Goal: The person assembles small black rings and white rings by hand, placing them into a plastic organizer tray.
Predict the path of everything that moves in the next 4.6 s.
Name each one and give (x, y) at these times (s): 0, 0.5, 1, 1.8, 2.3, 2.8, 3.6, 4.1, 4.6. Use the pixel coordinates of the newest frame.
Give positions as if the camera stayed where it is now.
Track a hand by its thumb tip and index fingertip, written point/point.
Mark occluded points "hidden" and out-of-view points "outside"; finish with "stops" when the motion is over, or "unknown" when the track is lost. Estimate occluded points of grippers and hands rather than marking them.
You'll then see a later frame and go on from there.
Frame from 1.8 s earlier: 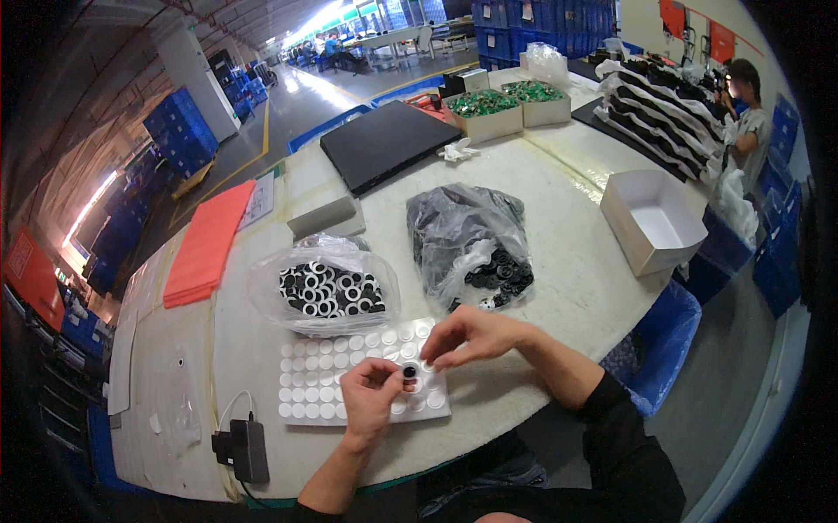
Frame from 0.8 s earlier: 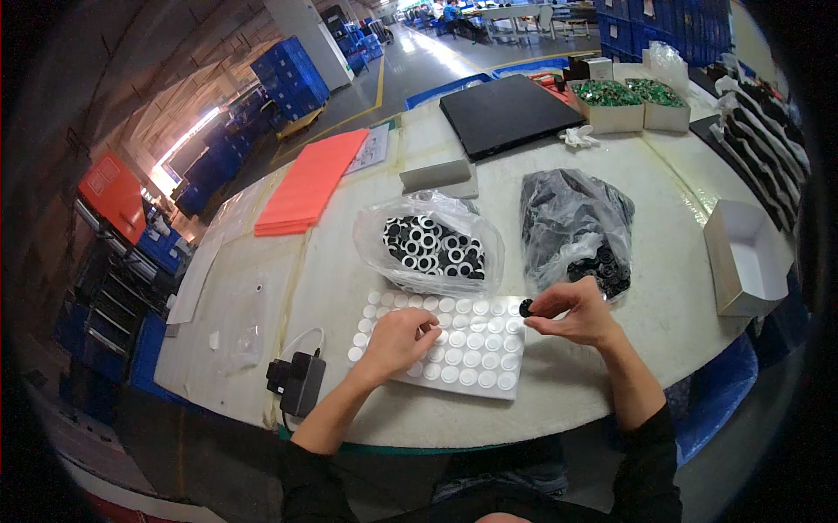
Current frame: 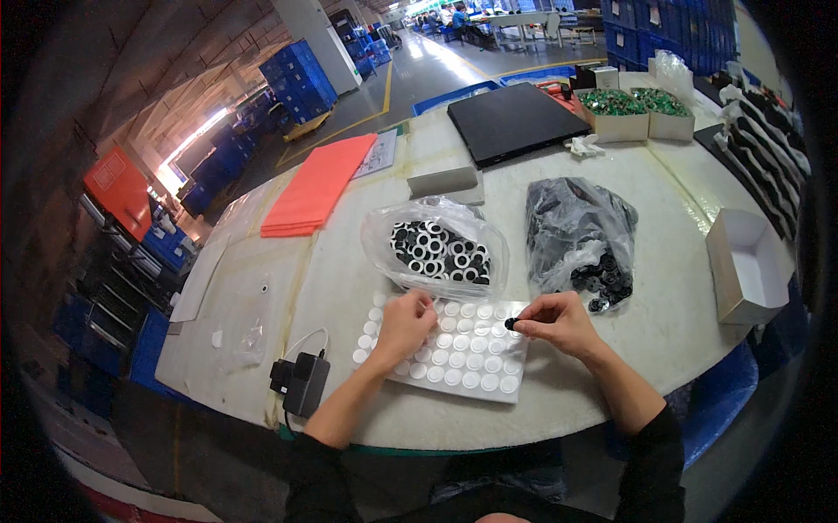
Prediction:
small black round part: (511, 323) (496, 340) (497, 342) (499, 349) (498, 342) (505, 354) (487, 337) (469, 318) hidden
white adhesive ring: (433, 303) (495, 344) (498, 344) (499, 349) (498, 342) (505, 354) (487, 337) (469, 317) hidden
left hand: (433, 312)/(429, 310) (480, 352)/(485, 345) (482, 363)/(490, 350) (492, 348)/(496, 343) (493, 350)/(498, 336) (497, 360)/(501, 353) (479, 341)/(483, 340) (460, 322)/(461, 314) (418, 245)/(414, 244)
right hand: (520, 325)/(520, 322) (508, 338)/(505, 342) (508, 334)/(503, 338) (506, 347)/(507, 346) (508, 344)/(510, 344) (511, 332)/(520, 341) (592, 295)/(596, 287) (594, 304)/(600, 293) (588, 277)/(593, 271)

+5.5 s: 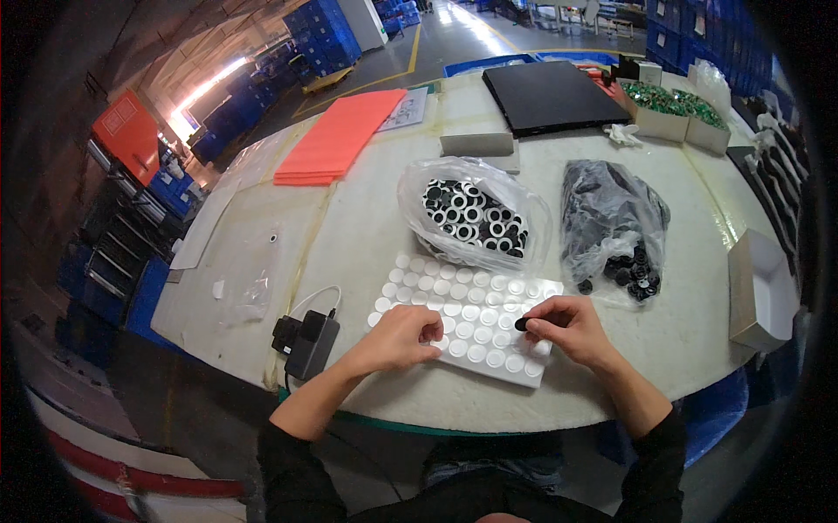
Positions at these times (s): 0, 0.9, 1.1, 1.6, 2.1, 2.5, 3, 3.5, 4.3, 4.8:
white adhesive ring: hidden hidden hidden (432, 333) (516, 318) (522, 321) (521, 319) (528, 322) (523, 339) (521, 325)
left hand: (436, 351)/(433, 336) (425, 350)/(431, 342) (427, 351)/(433, 343) (421, 335)/(420, 326) (502, 316)/(504, 311) (517, 317)/(518, 312) (513, 312)/(514, 307) (518, 321)/(524, 312) (518, 331)/(518, 333) (518, 324)/(517, 319)

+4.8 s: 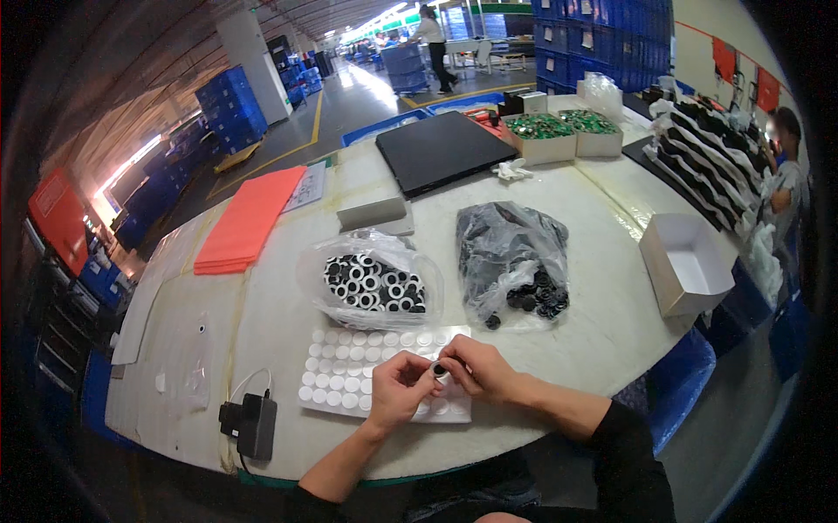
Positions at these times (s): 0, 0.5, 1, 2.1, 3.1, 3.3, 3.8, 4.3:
small black round part: (439, 370) (408, 353) hidden hidden hidden hidden hidden hidden
white adhesive ring: (439, 371) (408, 353) hidden hidden hidden hidden hidden hidden
small black round part: (492, 320) (493, 318) hidden (441, 357) stops
white adhesive ring: hidden hidden hidden hidden hidden hidden (373, 365) (444, 361)
left hand: (435, 370)/(433, 367) (400, 355)/(402, 349) (346, 266)/(345, 261) (367, 394)/(363, 391) (371, 393)/(366, 384) (371, 394)/(368, 383) (363, 365)/(366, 363) (437, 357)/(438, 351)
right hand: (443, 364)/(447, 361) (495, 329)/(503, 313) (500, 311)/(504, 302) (449, 361)/(445, 357) stops

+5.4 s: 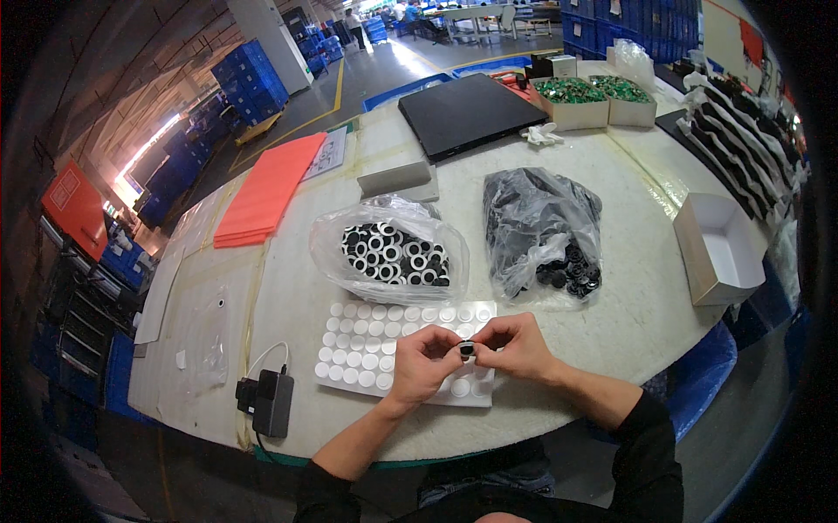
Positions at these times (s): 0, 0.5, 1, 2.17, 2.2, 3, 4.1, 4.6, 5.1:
small black round part: hidden hidden hidden hidden hidden (489, 313) (465, 330) (459, 343) (471, 346)
left hand: (460, 349)/(460, 341) (459, 354)/(460, 355) (466, 354)/(463, 348) (383, 275)/(382, 264) (380, 263)/(379, 252) (392, 355)/(386, 345) (444, 347)/(443, 338) (451, 342)/(450, 333) (461, 348)/(463, 340)
right hand: (472, 350)/(471, 347) (475, 356)/(473, 353) (475, 352)/(474, 346) (559, 272)/(564, 266) (563, 274)/(567, 266) (495, 318)/(492, 314) (476, 331)/(469, 330) (471, 345)/(462, 337) (480, 345)/(475, 341)

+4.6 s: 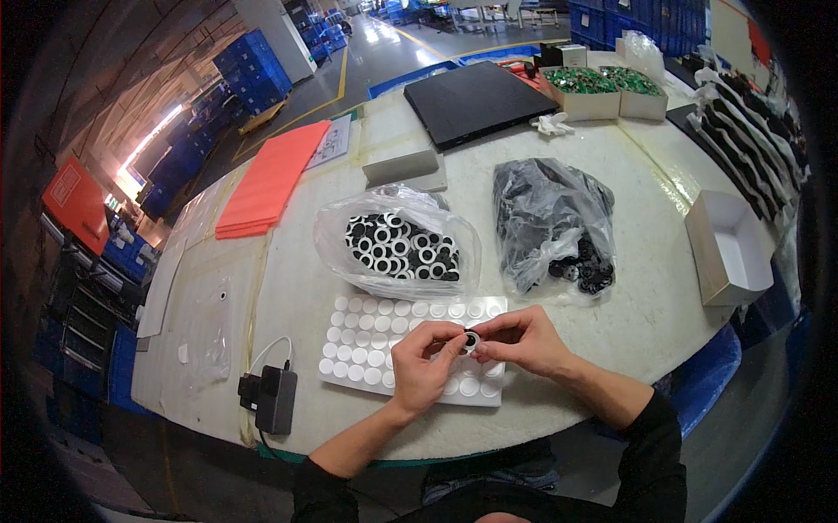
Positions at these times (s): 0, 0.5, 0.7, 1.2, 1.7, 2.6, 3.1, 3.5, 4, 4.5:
small black round part: (470, 340) (483, 343) (482, 345) (477, 358) (479, 359) hidden hidden hidden hidden hidden
white adhesive ring: (470, 343) (483, 343) (482, 345) (477, 358) (479, 359) hidden hidden hidden hidden hidden
small black round part: hidden hidden hidden hidden hidden hidden (500, 306) (482, 331) (482, 332) (474, 334)
white adhesive ring: hidden hidden hidden hidden hidden hidden hidden hidden (380, 325) (474, 342)
left hand: (462, 339)/(461, 330) (471, 346)/(474, 336) (478, 351)/(480, 338) (468, 351)/(471, 347) (475, 357)/(472, 353) (369, 229)/(367, 228) (392, 338)/(383, 331) (403, 330)/(397, 322) (377, 324)/(377, 322) (463, 347)/(465, 337)
right hand: (483, 342)/(473, 334) (491, 342)/(487, 338) (489, 342)/(486, 340) (484, 357)/(486, 355) (483, 354)/(486, 353) (558, 261)/(562, 258) (511, 304)/(508, 304) (493, 328)/(492, 327) (491, 329)/(488, 331) (487, 335)/(482, 338)

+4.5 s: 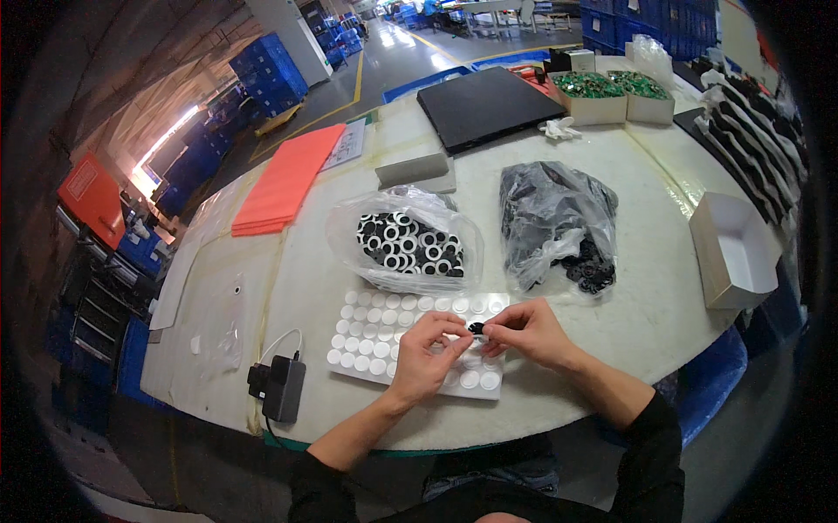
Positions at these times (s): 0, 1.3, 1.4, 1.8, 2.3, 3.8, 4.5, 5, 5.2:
small black round part: (477, 328) (481, 356) (482, 356) (478, 351) (475, 334) hidden hidden hidden hidden
white adhesive ring: (475, 336) (481, 356) (482, 356) (478, 351) (475, 334) hidden hidden hidden hidden
white adhesive ring: hidden hidden hidden hidden hidden hidden (388, 293) (469, 325) (478, 331)
left hand: (465, 340)/(467, 331) (478, 355)/(474, 349) (478, 353)/(477, 349) (476, 348)/(472, 343) (466, 328)/(467, 325) (408, 317)/(403, 310) (385, 305)/(386, 306) (458, 329)/(458, 320) (467, 326)/(468, 319)
right hand: (489, 329)/(484, 333) (486, 355)/(490, 351) (487, 355)/(490, 350) (485, 353)/(483, 345) (581, 275)/(585, 265) (491, 335)/(490, 329) (493, 327)/(488, 319) stops

